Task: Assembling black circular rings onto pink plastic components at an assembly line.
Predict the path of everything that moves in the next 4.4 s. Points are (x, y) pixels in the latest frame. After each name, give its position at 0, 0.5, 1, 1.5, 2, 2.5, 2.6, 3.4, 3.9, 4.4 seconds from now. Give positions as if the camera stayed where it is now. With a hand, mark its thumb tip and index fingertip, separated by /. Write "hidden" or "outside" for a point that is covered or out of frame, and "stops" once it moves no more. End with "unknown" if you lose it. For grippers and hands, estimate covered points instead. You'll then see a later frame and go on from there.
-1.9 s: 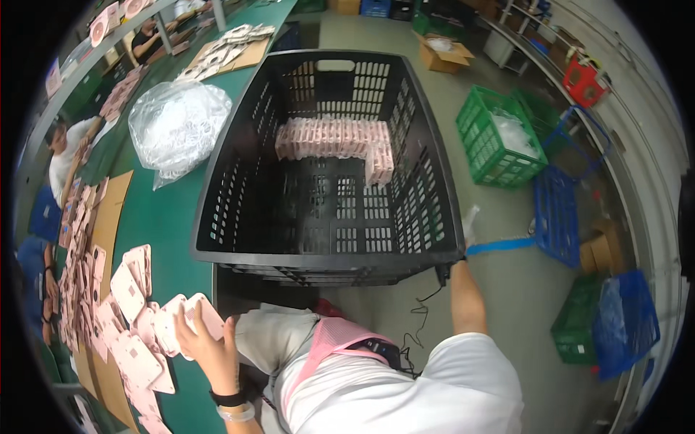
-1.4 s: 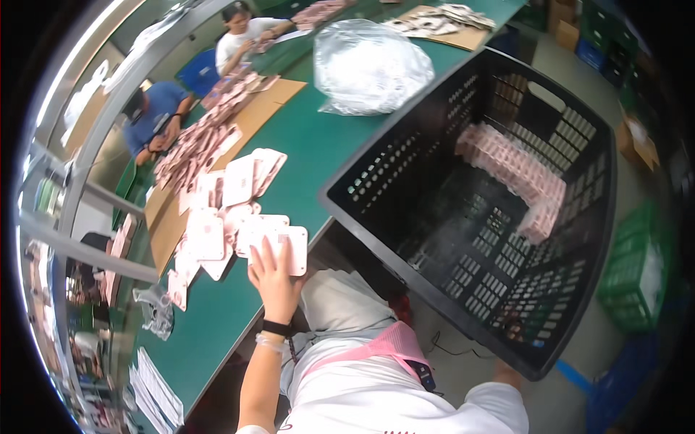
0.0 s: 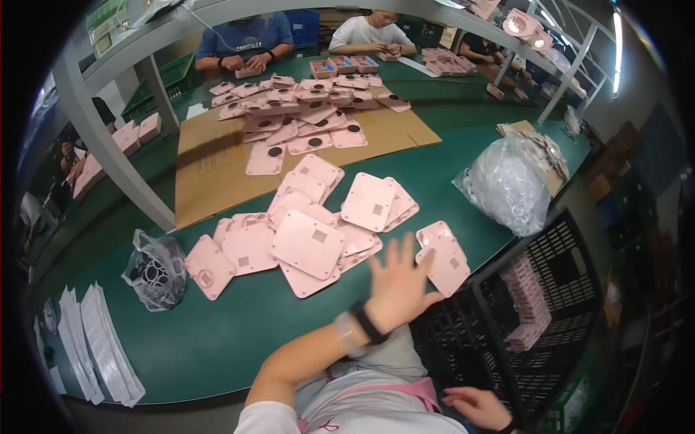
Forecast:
pink plastic plate: (445, 266) (446, 269) (441, 199) (452, 200) stops
pink plastic plate: (307, 243) (313, 246) (397, 204) (422, 192) stops
pink plastic plate: (369, 201) (369, 201) (367, 180) (394, 171) stops
pink plastic plate: hidden hidden (318, 200) (318, 200) (339, 213) (369, 273) (356, 278) (349, 283) stops
pink plastic plate: (252, 247) (252, 247) (252, 247) (256, 238) (272, 219) (285, 278) (297, 283) (262, 295) stops
pink plastic plate: (210, 266) (210, 266) (210, 266) (210, 266) (210, 266) (210, 266) (210, 266) (205, 278) (215, 259) (218, 254)
pink plastic plate: hidden hidden hidden hidden (244, 250) (244, 250) (244, 250) (244, 250) (253, 248) (246, 229)
pink plastic plate: hidden hidden hidden hidden (291, 235) (291, 235) (291, 235) (267, 221) (277, 220) (296, 209)
left hand: (429, 292)/(425, 241) (307, 291)/(306, 224) (401, 230)/(386, 187) (286, 271)/(268, 228) (276, 260)/(273, 234) (254, 277)/(260, 276) (268, 287)/(269, 283) (258, 293)/(232, 269) (270, 268)/(241, 244) (297, 239)/(278, 207)
right hand: (455, 404)/(450, 393) (428, 281)/(420, 235) (431, 197)/(434, 176) (388, 234)/(378, 206) (369, 209)/(357, 192) (376, 252)/(366, 248) (370, 258)/(360, 249) (278, 227)/(278, 191) (319, 169)/(335, 159) (319, 181)/(321, 163)

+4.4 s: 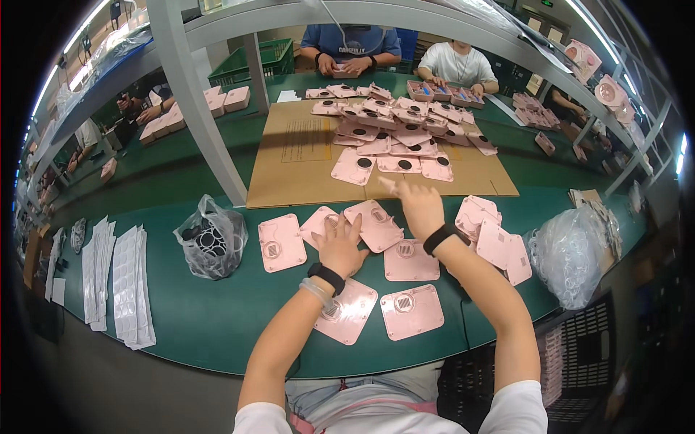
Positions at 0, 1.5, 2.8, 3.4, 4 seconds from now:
pink plastic plate: (395, 189) (430, 214) stops
pink plastic plate: (282, 242) (268, 306) stops
pink plastic plate: (320, 228) (272, 239) stops
left hand: (364, 252)/(356, 217) (248, 309)/(233, 289) unknown
right hand: (402, 203)/(409, 188) (421, 265)/(434, 209) unknown

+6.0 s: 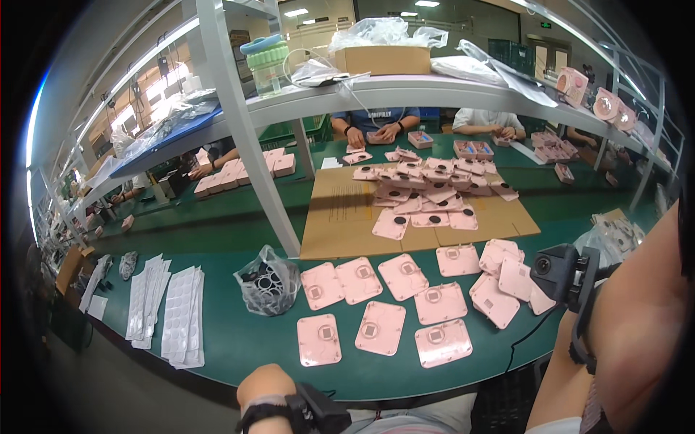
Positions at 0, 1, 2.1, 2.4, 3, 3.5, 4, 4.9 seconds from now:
water bottle with green and blue lid: (266, 65) (265, 67) (431, 347) (448, 354) (433, 376) (424, 385) (433, 384) (447, 372)

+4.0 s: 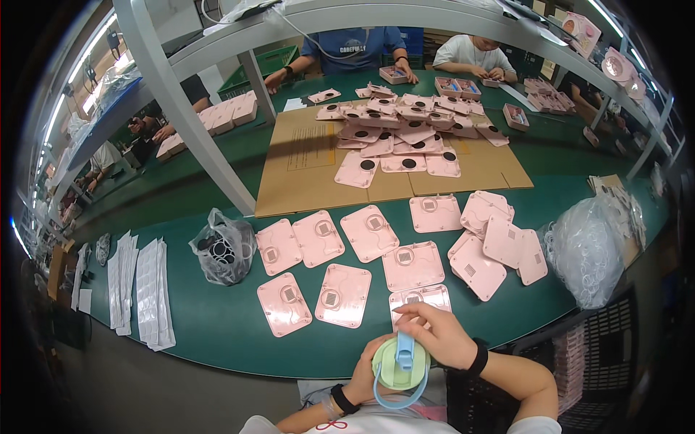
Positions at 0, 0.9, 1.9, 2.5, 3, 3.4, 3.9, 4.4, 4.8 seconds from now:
water bottle with green and blue lid: (401, 365) (405, 375) (444, 349) (443, 345) stops
left hand: (408, 386)/(393, 339) (391, 380)/(367, 364) (424, 360)/(425, 336) (417, 346)/(429, 327) (428, 346)/(430, 328) stops
right hand: (406, 329)/(398, 315) (436, 352)/(412, 313) (473, 338)/(450, 291) (477, 332)/(451, 291) (478, 327)/(453, 288) stops

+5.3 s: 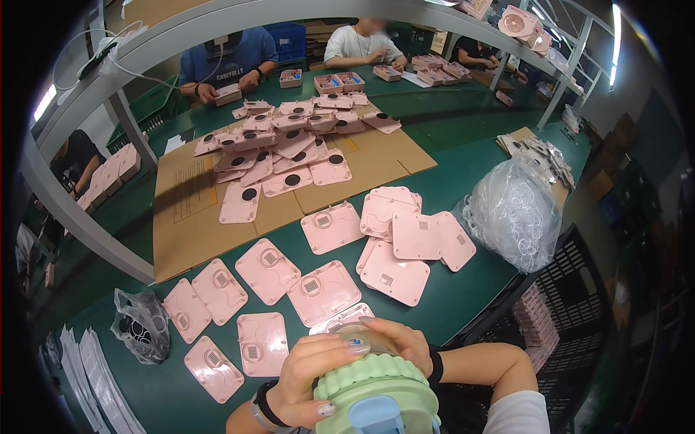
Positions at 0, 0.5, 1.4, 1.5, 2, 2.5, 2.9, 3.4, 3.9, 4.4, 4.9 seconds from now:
water bottle with green and blue lid: (372, 387) (371, 382) (361, 340) (359, 345) (342, 353) (127, 357) hidden hidden hidden hidden hidden
left hand: (347, 404)/(339, 391) (348, 408)/(333, 375) (378, 367)/(352, 294) (377, 367)/(351, 293) (373, 366)/(341, 291) (285, 385)/(284, 291) outside (400, 431)/(418, 397) outside (396, 405)/(396, 380) (275, 364)/(243, 343)
right hand: (407, 351)/(363, 317) (403, 351)/(360, 318) (445, 330)/(399, 298) (439, 350)/(401, 317) (390, 393)/(385, 325) outside/(243, 240) unknown

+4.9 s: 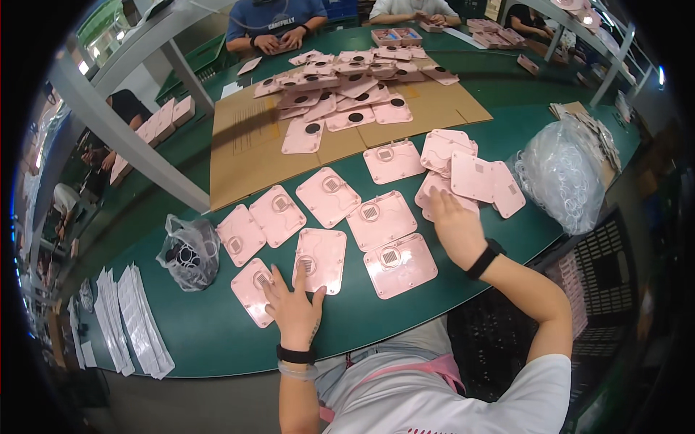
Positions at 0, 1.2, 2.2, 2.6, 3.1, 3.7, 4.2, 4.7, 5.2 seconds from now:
handful of black rings: hidden hidden hidden hidden (161, 247) (384, 254) (393, 273) (406, 282) (408, 292)
pink plastic plate: (446, 199) (355, 333) (359, 330) (359, 329) (358, 330) (340, 328) stops
left hand: (322, 292)/(293, 270) (201, 231)/(192, 229) (203, 216)/(199, 219) (191, 219)/(188, 223) (154, 246)/(156, 241) (381, 250)/(381, 239) (374, 251)/(393, 243) (388, 264)/(410, 258) (393, 272)/(414, 267)
right hand: (444, 218)/(434, 190) (392, 312)/(376, 303) (390, 299)/(379, 288) (391, 296)/(380, 285) (391, 299)/(374, 288) (395, 237)/(383, 233) (389, 255)/(379, 247) (450, 283)/(423, 255) (382, 316)/(346, 309)

